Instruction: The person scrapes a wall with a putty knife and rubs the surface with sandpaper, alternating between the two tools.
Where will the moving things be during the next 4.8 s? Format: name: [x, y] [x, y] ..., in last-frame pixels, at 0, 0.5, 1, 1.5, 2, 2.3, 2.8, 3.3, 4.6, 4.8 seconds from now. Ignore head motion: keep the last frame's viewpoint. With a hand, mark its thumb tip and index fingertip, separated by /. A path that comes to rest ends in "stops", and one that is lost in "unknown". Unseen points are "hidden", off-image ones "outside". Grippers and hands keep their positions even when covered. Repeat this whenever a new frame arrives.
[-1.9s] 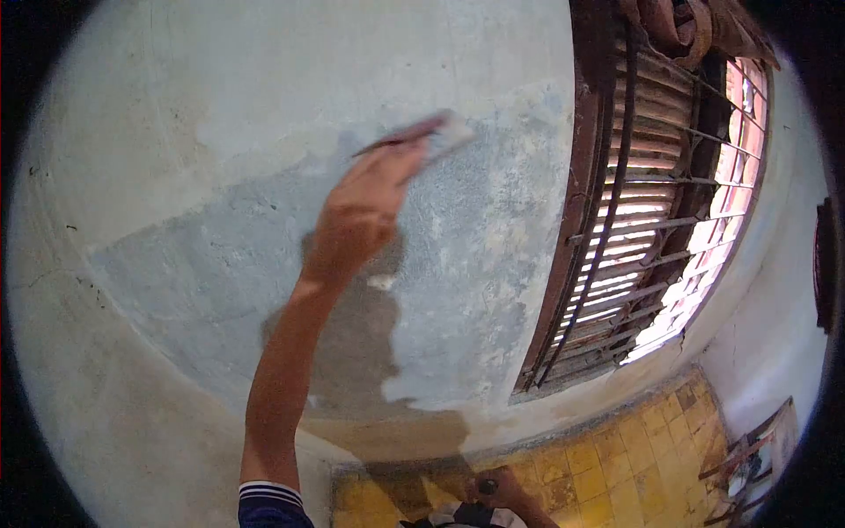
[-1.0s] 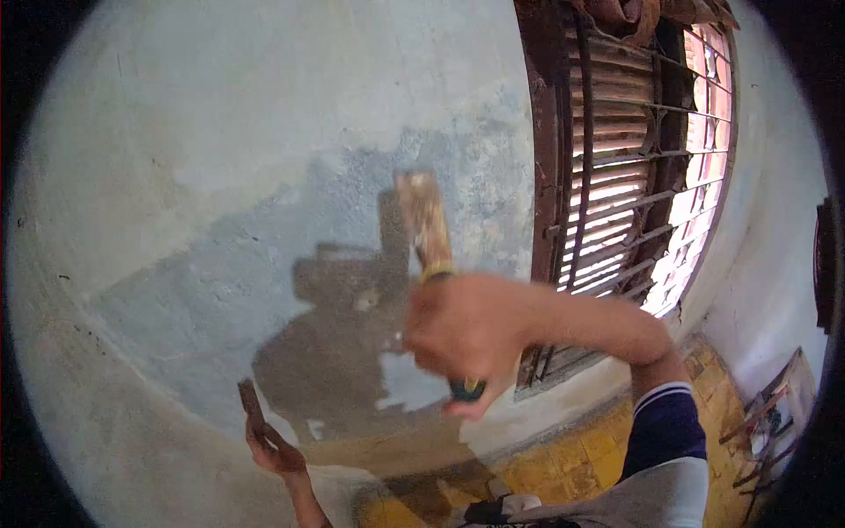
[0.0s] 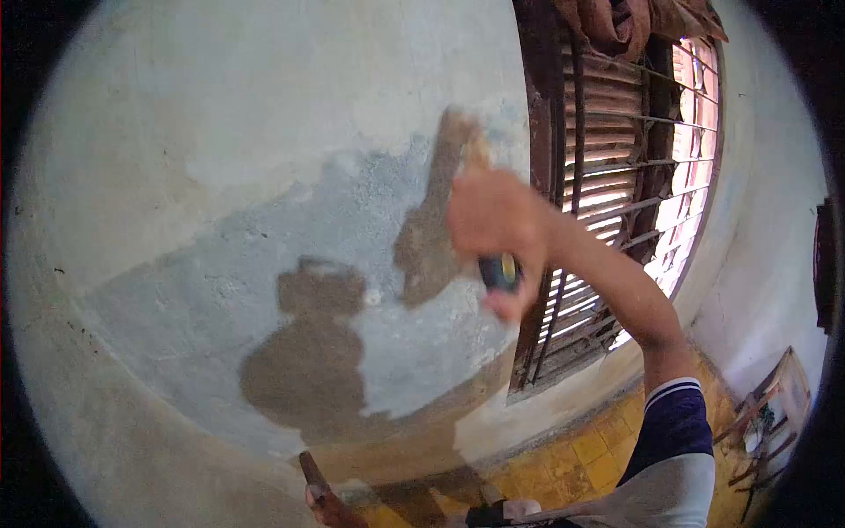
folded sheet of sandpaper: [313, 473] [327, 493] [365, 517] [437, 518] outside outside [361, 430] [346, 142] [341, 122] [342, 123]
putty knife with black and yellow handle: [481, 185] [497, 161] [492, 514] [511, 515] [586, 492] [583, 475] [540, 327] [511, 183] [505, 177] [505, 175]
left hand: [321, 481]/[306, 475] [328, 494]/[317, 486] [353, 507]/[345, 498] [422, 523]/[412, 512] [511, 526]/[502, 520] outside/[504, 523] [369, 452]/[359, 437] [359, 212]/[368, 162] [356, 179]/[369, 142] [355, 180]/[368, 140]
right hand: [485, 307]/[488, 254] [469, 249]/[492, 208] [475, 513]/[485, 514] [519, 510]/[520, 506] [603, 488]/[596, 497] [587, 486]/[583, 484] [551, 362]/[558, 329] [514, 225]/[512, 183] [509, 204]/[503, 170] [509, 202]/[504, 169]

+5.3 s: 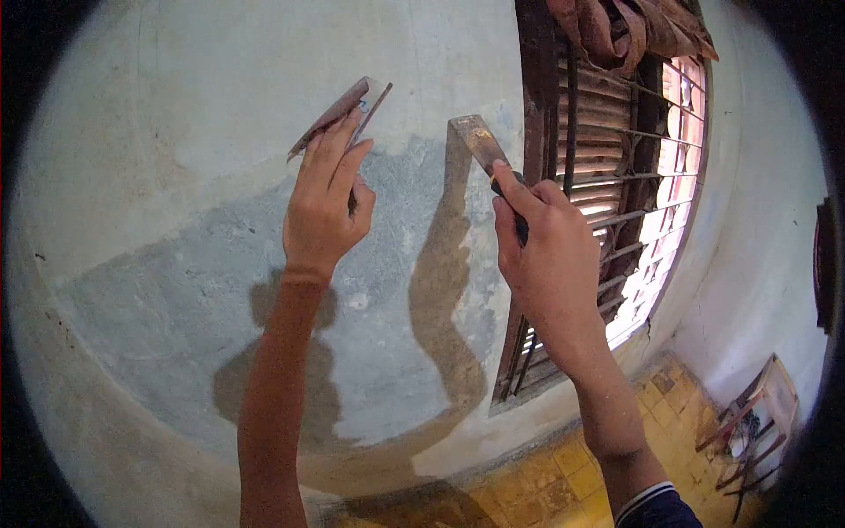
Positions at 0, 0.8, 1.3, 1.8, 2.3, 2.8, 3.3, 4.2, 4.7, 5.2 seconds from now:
putty knife with black and yellow handle: [500, 177] [499, 180] [503, 172] [510, 191] [508, 175] [514, 180] [507, 191] [498, 195] [523, 165] [519, 334]
right hand: [506, 206]/[501, 172] [508, 205]/[502, 168] [511, 202]/[505, 168] [511, 229]/[508, 187] [508, 211]/[504, 167] [512, 218]/[507, 177] [509, 227]/[500, 181] [496, 234]/[491, 186] [524, 197]/[517, 156] [521, 367]/[521, 324]

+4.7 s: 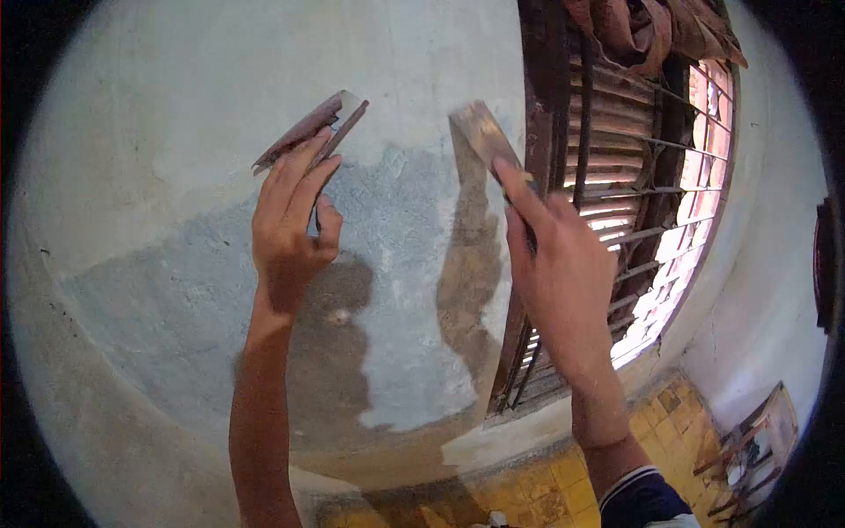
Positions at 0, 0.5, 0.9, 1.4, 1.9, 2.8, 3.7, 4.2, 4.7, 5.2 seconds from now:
putty knife with black and yellow handle: [515, 181] [505, 366] [551, 315] [557, 145] [579, 176] [523, 175] [567, 181] [559, 160] [551, 156] [559, 173]
right hand: [514, 219]/[509, 170] [504, 400]/[507, 356] [549, 347]/[556, 309] [563, 182]/[563, 158] [587, 201]/[589, 173] [531, 198]/[529, 172] [566, 199]/[568, 180] [563, 183]/[567, 169] [552, 174]/[556, 159] [571, 196]/[571, 181]

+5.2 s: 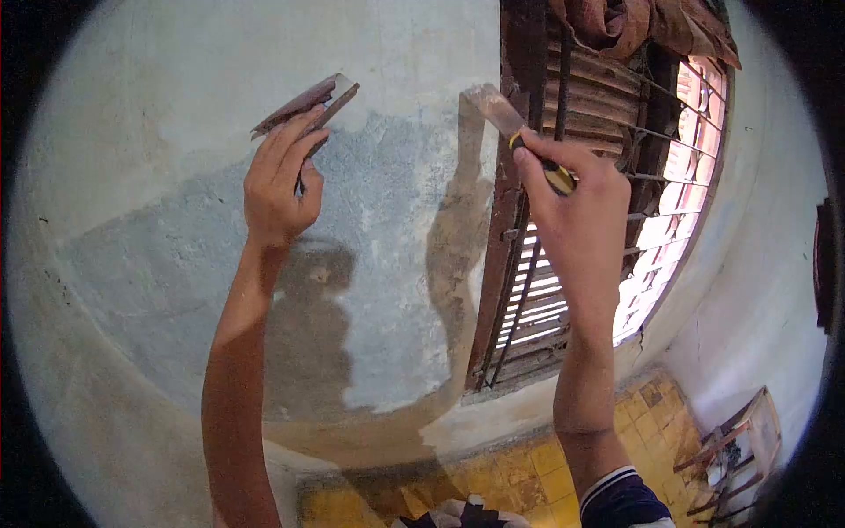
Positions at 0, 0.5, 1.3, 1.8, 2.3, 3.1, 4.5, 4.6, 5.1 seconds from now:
putty knife with black and yellow handle: [520, 139] [502, 138] [510, 139] [503, 141] [511, 142] [509, 145] [500, 141] [501, 145] [492, 151]
right hand: [530, 159]/[532, 147] [508, 154]/[515, 137] [515, 156]/[520, 141] [502, 151]/[507, 139] [513, 160]/[518, 147] [514, 171]/[523, 137] [502, 167]/[505, 135] stops

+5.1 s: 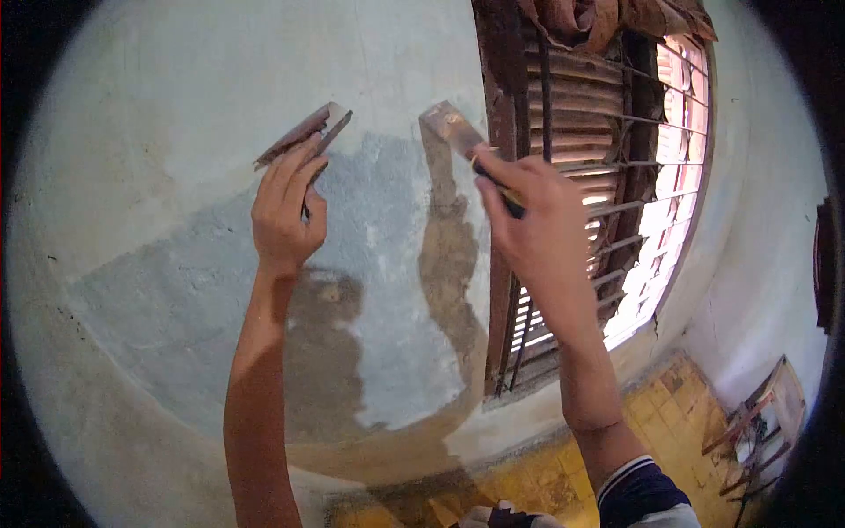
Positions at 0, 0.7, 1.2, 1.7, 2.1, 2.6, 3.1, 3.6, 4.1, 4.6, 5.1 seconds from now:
folded sheet of sandpaper: [305, 136] [303, 136] [305, 136] [307, 136] [306, 137] [305, 137] [306, 137] [307, 137] [307, 137] [323, 130] [457, 107]
putty knife with black and yellow handle: [481, 158] [472, 158] [493, 157] [485, 148] [483, 136] [511, 150] [496, 144] [510, 154] [480, 157] [519, 421] [547, 451]
right hand: [491, 176]/[488, 146] [482, 178]/[477, 147] [499, 185]/[497, 151] [491, 174]/[487, 143] [487, 162]/[489, 134] [512, 175]/[514, 144] [502, 166]/[505, 138] [509, 177]/[510, 145] [486, 184]/[482, 150] [522, 439]/[521, 420] [547, 460]/[547, 446]

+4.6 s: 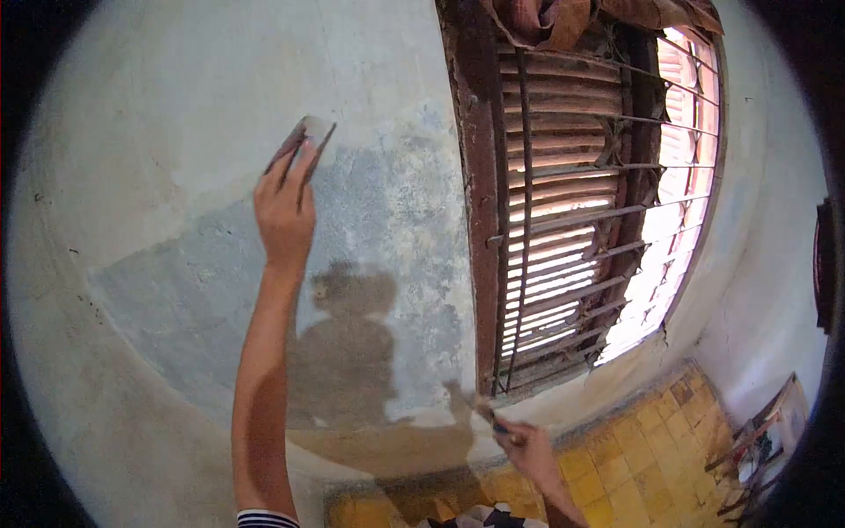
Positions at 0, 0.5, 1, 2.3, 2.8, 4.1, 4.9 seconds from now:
folded sheet of sandpaper: [301, 147] [422, 119] [367, 477] outside [291, 515] [248, 168] [244, 166]
putty knife with black and yellow handle: [496, 424] [526, 456] [529, 467] outside [387, 485] [379, 223] [390, 186]
left hand: [302, 178]/[306, 150] [406, 152]/[427, 121] [359, 460]/[365, 458] outside [293, 501]/[292, 495] [243, 179]/[239, 150] [248, 184]/[241, 148]
right hand: [498, 441]/[499, 423] [524, 465]/[527, 452] [524, 463]/[525, 452] outside [397, 495]/[401, 485] [383, 258]/[380, 231] [398, 212]/[402, 192]

